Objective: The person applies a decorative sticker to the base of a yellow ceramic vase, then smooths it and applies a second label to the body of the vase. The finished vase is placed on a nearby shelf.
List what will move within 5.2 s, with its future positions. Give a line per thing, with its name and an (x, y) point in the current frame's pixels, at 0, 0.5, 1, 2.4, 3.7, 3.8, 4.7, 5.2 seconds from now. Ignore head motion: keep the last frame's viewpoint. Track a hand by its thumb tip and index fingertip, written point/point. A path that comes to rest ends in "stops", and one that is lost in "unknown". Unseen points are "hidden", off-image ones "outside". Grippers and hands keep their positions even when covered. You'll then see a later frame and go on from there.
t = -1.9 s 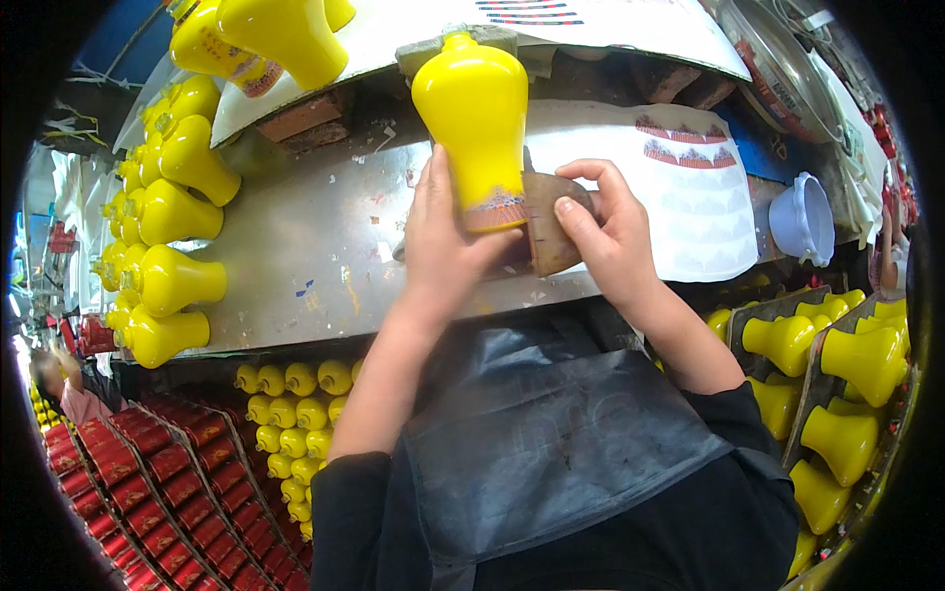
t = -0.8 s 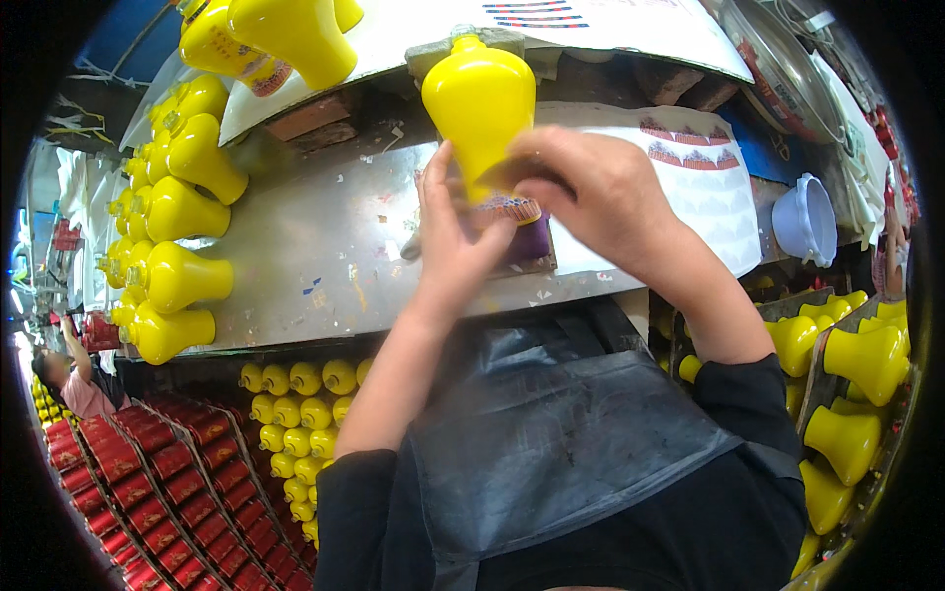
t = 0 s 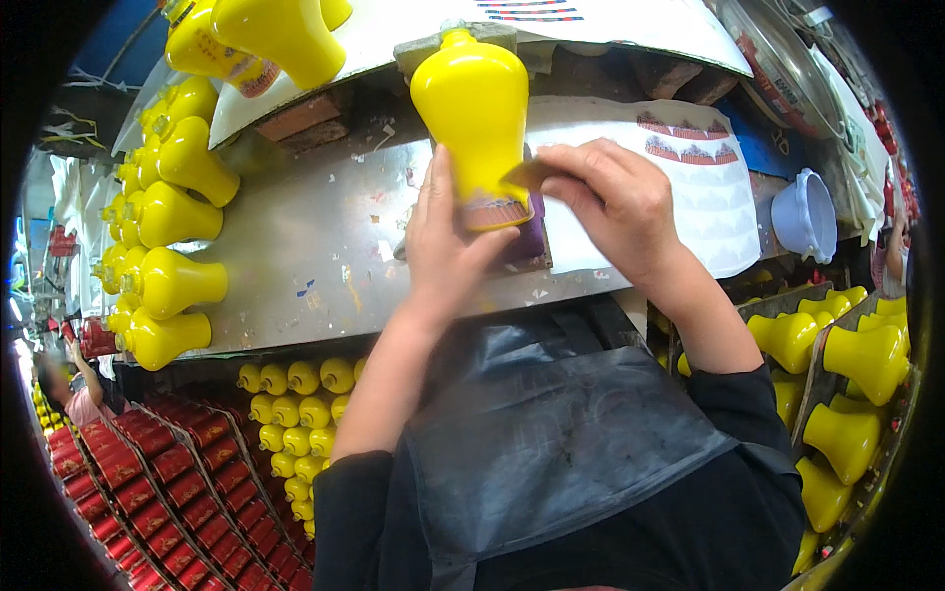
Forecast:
yellow ceramic vase: (475, 127) (475, 128) (474, 126) (463, 121) (454, 117) (455, 117) (477, 129) (475, 128)
brown flat scraper: (532, 174) (528, 163) (517, 198) (509, 170) (522, 153) (514, 166) (522, 210) (536, 232)
left hand: (512, 233)/(441, 148) (505, 221)/(435, 138) (511, 217)/(428, 136) (498, 229)/(416, 147) (417, 218)/(452, 156) (424, 216)/(451, 154) (518, 221)/(442, 145) (506, 216)/(445, 138)
right hand: (549, 189)/(539, 161) (548, 179)/(541, 147) (542, 199)/(535, 167) (521, 177)/(516, 132) (526, 146)/(529, 105) (521, 158)/(521, 118) (544, 244)/(529, 228) (551, 207)/(555, 180)

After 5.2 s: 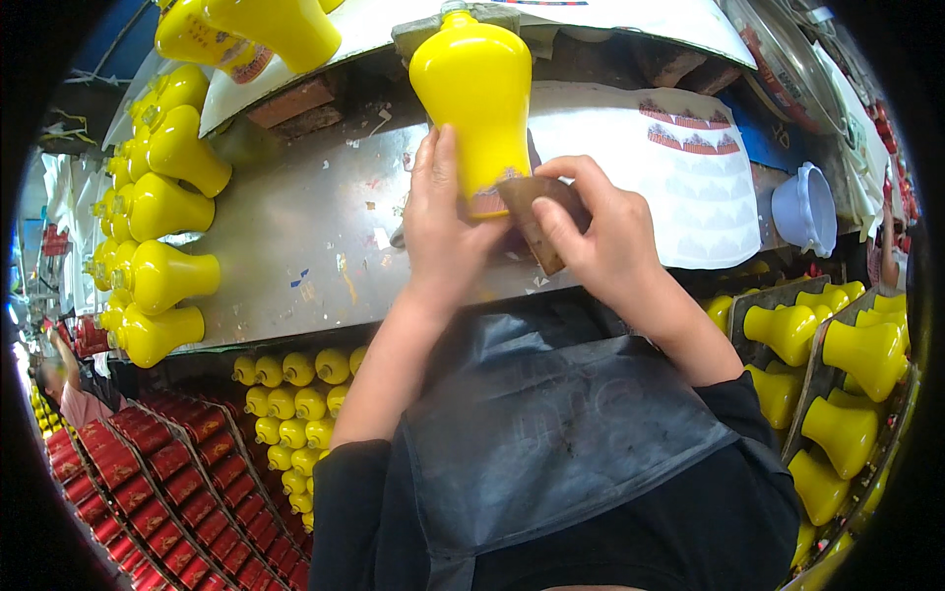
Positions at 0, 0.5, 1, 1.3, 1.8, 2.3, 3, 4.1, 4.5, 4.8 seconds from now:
yellow ceramic vase: (475, 112) (477, 111) (473, 110) (466, 111) (456, 107) (457, 104) (470, 110) (492, 115) (490, 117) (480, 116)
brown flat scraper: (539, 219) (553, 215) (530, 152) (525, 149) (523, 138) (545, 152) (490, 198) (570, 162) (547, 212) (523, 200)
left hand: (506, 202)/(445, 122) (508, 204)/(436, 118) (499, 202)/(429, 119) (488, 205)/(423, 124) (460, 196)/(443, 129) (481, 191)/(451, 128) (497, 206)/(435, 133) (510, 217)/(451, 132) (511, 214)/(451, 134) (502, 210)/(432, 135)
right hand: (554, 193)/(558, 166) (553, 198)/(556, 167) (554, 162)/(539, 131) (532, 164)/(528, 123) (528, 139)/(524, 100) (542, 149)/(544, 105) (523, 224)/(519, 212) (569, 172)/(572, 149) (545, 216)/(539, 188) (538, 193)/(535, 169)

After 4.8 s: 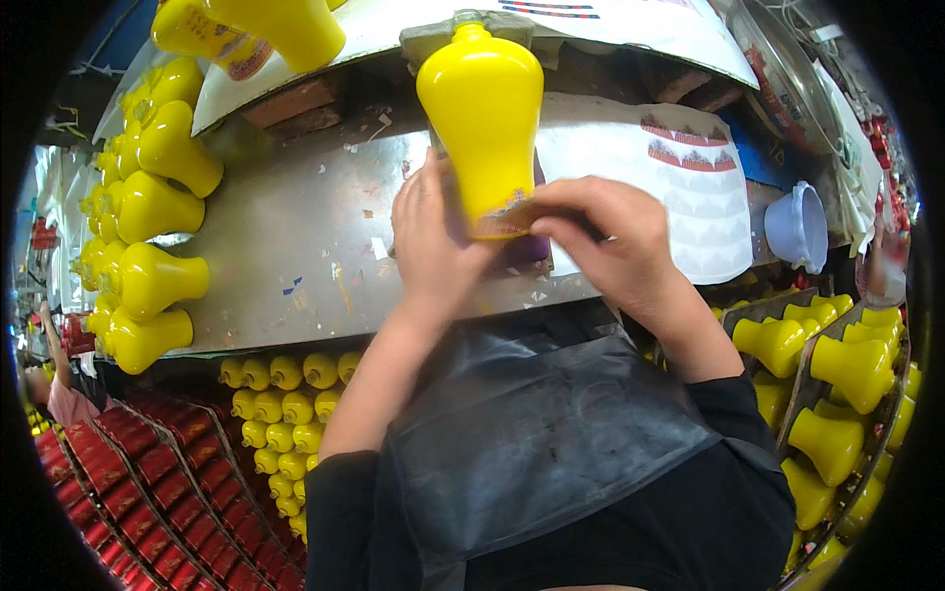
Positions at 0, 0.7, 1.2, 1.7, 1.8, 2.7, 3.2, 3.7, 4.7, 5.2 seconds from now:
yellow ceramic vase: (484, 127) (465, 120) (465, 119) (469, 126) (470, 126) (471, 136) (484, 124) stops
brown flat scraper: (529, 217) (515, 211) (504, 206) (619, 115) (644, 110) (676, 125) (688, 121) (686, 82) (569, 184) (559, 169)
translucent label with Chinese characters: (677, 36) (677, 36) (677, 36) (677, 36) (677, 36) (652, 39) (658, 46) (585, 27) (498, 127) (495, 117)
left hand: (503, 224)/(436, 145) (472, 198)/(420, 147) (500, 220)/(436, 138) (503, 226)/(428, 131) (503, 224)/(428, 131) (501, 226)/(432, 150) (454, 168)/(393, 113) (495, 143)/(419, 94) (495, 151)/(411, 81) (502, 158)/(414, 85)
right hand: (543, 211)/(543, 187) (485, 275)/(483, 264) (522, 206)/(523, 177) (626, 98)/(617, 90) (644, 70)/(632, 77) (662, 72)/(655, 43) (664, 57)/(660, 55) outside/(573, 2) (522, 137)/(502, 83) (508, 101)/(486, 41)

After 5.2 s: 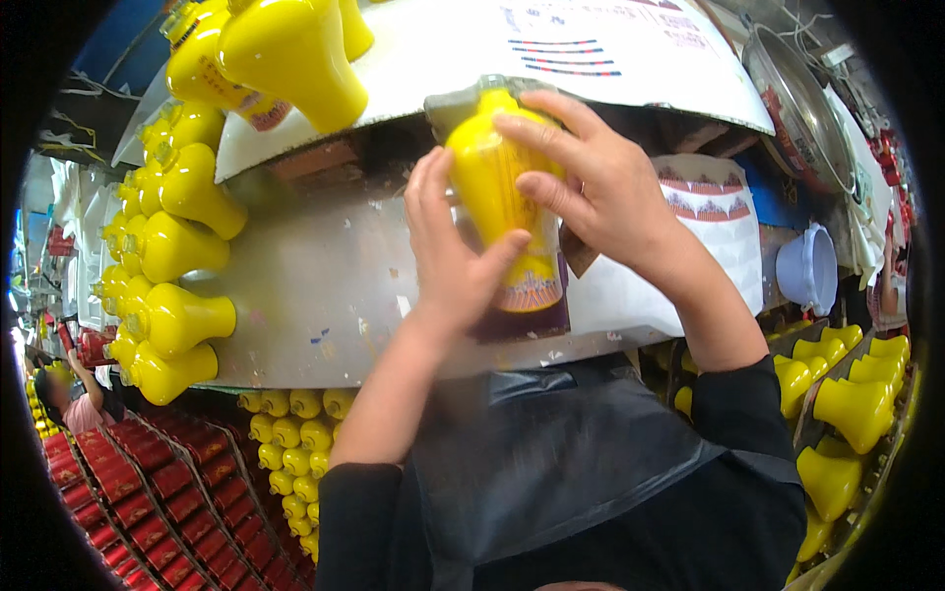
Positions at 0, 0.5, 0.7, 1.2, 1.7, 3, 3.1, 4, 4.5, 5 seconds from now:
brown flat scraper: (577, 248) (595, 296) (578, 301) (573, 304) (574, 288) (589, 303) (580, 305) stops
left hand: (523, 231)/(438, 152) (487, 232)/(444, 170) (495, 233)/(441, 170) (507, 230)/(441, 169) (525, 213)/(501, 138) (488, 231)/(438, 166) (497, 235)/(437, 168) stops
right hand: (531, 177)/(510, 114) (553, 225)/(567, 137) (544, 227)/(566, 142) (534, 233)/(567, 146) (530, 214)/(559, 120) (549, 229)/(561, 146) (543, 233)/(561, 147) (540, 238)/(562, 149) (546, 226)/(561, 148) (547, 221)/(563, 146)

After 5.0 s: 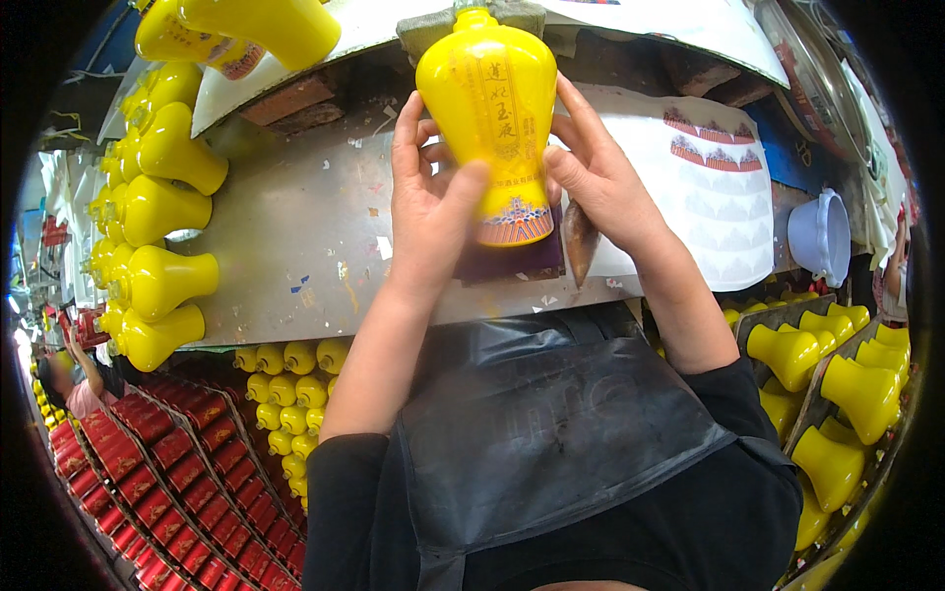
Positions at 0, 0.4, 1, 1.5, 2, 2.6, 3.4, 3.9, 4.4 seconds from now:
brown flat scraper: (579, 241) (580, 202) (606, 98) (523, 162) (564, 233) (563, 235) (565, 217) (573, 124) (578, 194)
left hand: (489, 166)/(415, 95) (505, 171)/(413, 97) (513, 173)/(418, 97) (447, 152)/(413, 102) (476, 170)/(419, 111) (479, 166)/(422, 105) (478, 159)/(419, 104) (486, 167)/(410, 104) (470, 68)/(443, 50)
right hand: (539, 151)/(557, 75) (542, 116)/(565, 38) (607, 18)/(580, 22) (533, 205)/(516, 198) (533, 151)/(528, 121) (525, 160)/(521, 116) (544, 135)/(530, 114) (561, 142)/(577, 99) (551, 107)/(531, 77)

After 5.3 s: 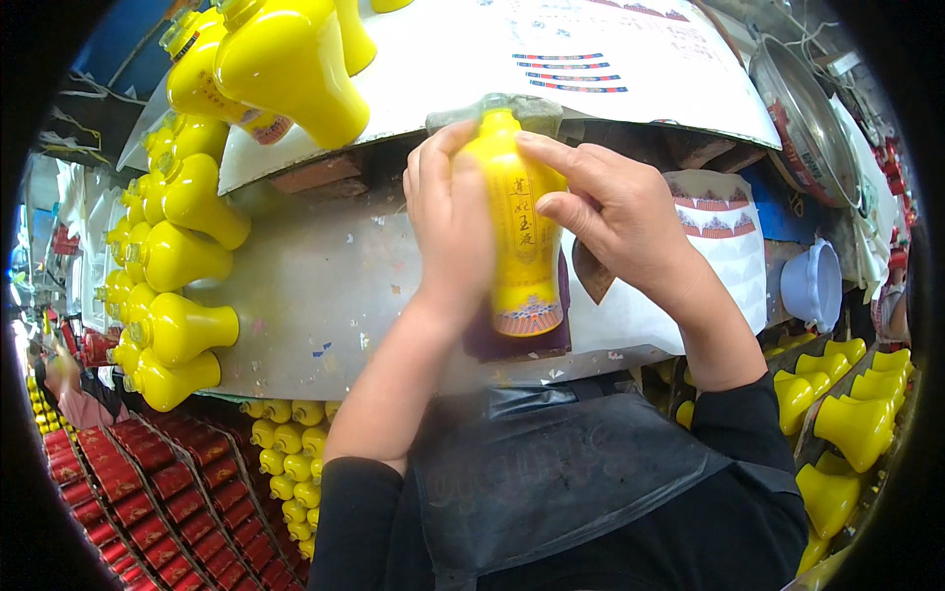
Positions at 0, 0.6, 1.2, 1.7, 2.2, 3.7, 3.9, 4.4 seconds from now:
brown flat scraper: (594, 266) (605, 253) (572, 251) (543, 249) (536, 282) (514, 127) (531, 114) hidden
left hand: (481, 167)/(475, 135) (526, 221)/(489, 140) (422, 192)/(444, 164) (490, 188)/(455, 141) (445, 182)/(447, 137) (485, 160)/(466, 130) (489, 150)/(475, 137) (522, 156)/(505, 127)
right hand: (537, 210)/(518, 143) (555, 165)/(541, 122) (515, 329)/(508, 311) (573, 262)/(570, 265) (559, 266)/(560, 251) (526, 111)/(516, 84) (552, 142)/(542, 120) (529, 335)/(519, 330)

